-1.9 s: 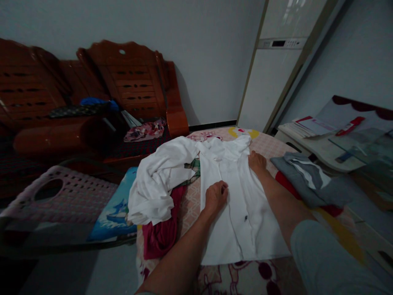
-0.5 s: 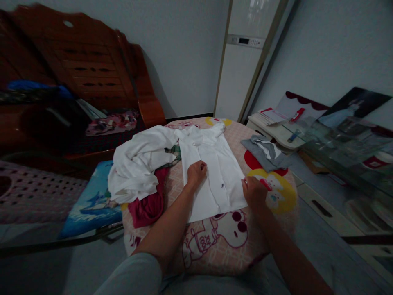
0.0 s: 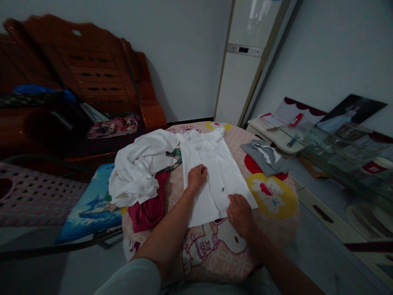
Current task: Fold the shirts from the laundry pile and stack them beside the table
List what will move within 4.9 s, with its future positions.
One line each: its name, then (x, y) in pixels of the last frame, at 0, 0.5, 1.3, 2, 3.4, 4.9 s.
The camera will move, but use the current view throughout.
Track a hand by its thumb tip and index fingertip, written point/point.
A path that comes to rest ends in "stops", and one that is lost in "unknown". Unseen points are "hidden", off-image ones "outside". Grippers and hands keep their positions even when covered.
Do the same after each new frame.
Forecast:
left hand: (206, 171)/(206, 170) (205, 171)/(207, 170) (201, 163)/(203, 157) (204, 154)/(198, 147) (198, 169)/(199, 161) (210, 200)/(211, 189)
right hand: (232, 204)/(227, 203) (226, 207)/(228, 209) (206, 187)/(209, 187) (207, 187)/(208, 188) (222, 174)/(221, 179) (241, 207)/(233, 198)

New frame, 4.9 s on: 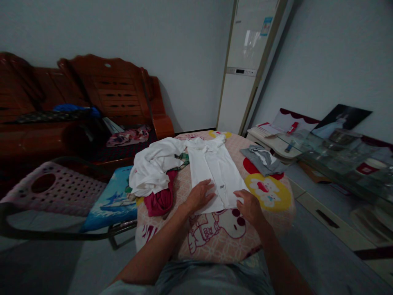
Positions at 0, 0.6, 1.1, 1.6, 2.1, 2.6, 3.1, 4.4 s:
white T-shirt with black lettering: (215, 172) (214, 170) (214, 171) (214, 167) (211, 161) (211, 159) (216, 174) (216, 184)
left hand: (212, 195)/(213, 186) (207, 212)/(220, 199) (205, 209)/(214, 200) (197, 193)/(206, 192) (193, 169)/(194, 161) (200, 183)/(207, 176) (202, 201)/(212, 200) (194, 152)/(194, 152)
right hand: (239, 201)/(232, 194) (235, 207)/(224, 198) (246, 202)/(237, 196) (251, 185)/(246, 183) (235, 163)/(231, 159) (232, 178)/(226, 176) unknown

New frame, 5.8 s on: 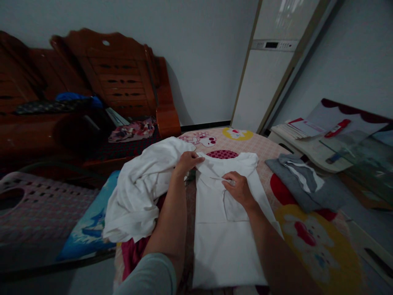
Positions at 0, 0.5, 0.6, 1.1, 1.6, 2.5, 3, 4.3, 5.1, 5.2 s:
left hand: (203, 159)/(199, 162) (218, 166)/(225, 163) (220, 166)/(228, 163) (226, 169)/(234, 163) (198, 160)/(202, 155) (229, 175)/(228, 165) (219, 170)/(218, 168) (234, 164)/(236, 165) (218, 170)/(219, 170) (216, 170)/(219, 168)
right hand: (224, 181)/(223, 182) (225, 185)/(221, 180) (225, 186)/(221, 179) (225, 188)/(221, 182) (226, 189)/(220, 183) (224, 187)/(222, 184) (228, 187)/(225, 178) (249, 174)/(245, 171) (240, 173)/(238, 174) (250, 167)/(247, 167)

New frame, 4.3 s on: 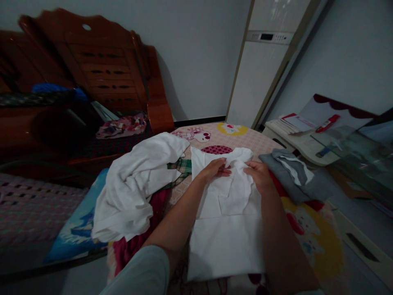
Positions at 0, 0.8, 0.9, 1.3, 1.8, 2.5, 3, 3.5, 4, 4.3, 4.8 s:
left hand: (228, 160)/(230, 161) (213, 166)/(214, 165) (210, 166)/(213, 164) (207, 168)/(212, 164) (208, 167)/(211, 167) (210, 163)/(210, 164) (209, 161)/(209, 162) (216, 169)/(220, 160) (206, 164)/(215, 157) (195, 181)/(202, 175) (196, 182)/(202, 177)
right hand: (243, 170)/(239, 167) (234, 169)/(232, 170) (244, 162)/(241, 163) (251, 153)/(246, 151) (244, 148)/(240, 147) (238, 156)/(233, 153) (226, 187)/(223, 177) (222, 190)/(223, 176) (222, 189)/(222, 175) (233, 181)/(227, 178) (217, 201)/(221, 203)

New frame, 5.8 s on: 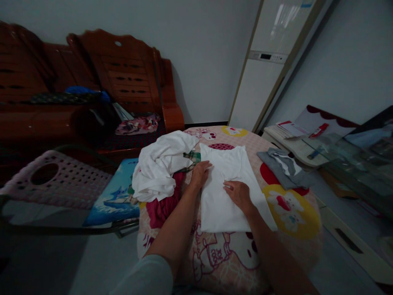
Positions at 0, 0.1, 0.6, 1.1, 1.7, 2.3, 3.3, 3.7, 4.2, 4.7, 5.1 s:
white T-shirt with black lettering: (230, 186) (230, 187) (230, 187) (230, 187) (230, 186) (231, 186) (229, 175) (226, 171) stops
left hand: (206, 171)/(212, 166) (212, 174)/(216, 170) (214, 176)/(218, 168) (213, 177)/(218, 168) (220, 200)/(220, 192) (220, 200)/(221, 194) (212, 155)/(214, 153) (214, 164)/(217, 157) (206, 183)/(204, 176) (209, 189)/(208, 175) (207, 188)/(206, 179)
right hand: (225, 187)/(223, 185) (224, 188)/(222, 188) (227, 186)/(224, 187) (227, 186)/(224, 188) (253, 198)/(243, 189) (256, 200)/(255, 199) (248, 156)/(245, 155) (246, 162)/(241, 157) (258, 182)/(257, 182) (258, 186)/(257, 180) (258, 187)/(257, 184)

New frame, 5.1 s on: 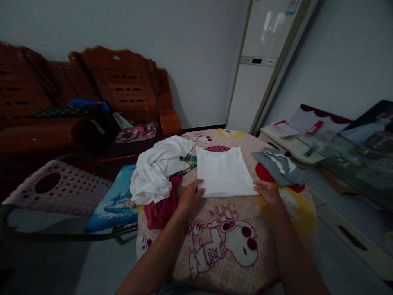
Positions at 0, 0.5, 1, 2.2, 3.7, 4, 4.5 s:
white T-shirt with black lettering: (223, 173) (223, 173) (224, 175) (226, 177) (227, 199) stops
left hand: (203, 189)/(203, 181) (207, 201)/(214, 188) (197, 197)/(209, 192) (201, 167)/(200, 169) (201, 172)/(197, 164) (197, 171)/(196, 163) (211, 179)/(210, 175)
right hand: (254, 186)/(253, 184) (249, 197)/(239, 185) (256, 195)/(249, 193) (249, 165)/(249, 164) (246, 172)/(246, 167) (248, 170)/(247, 166) (236, 179)/(235, 176)

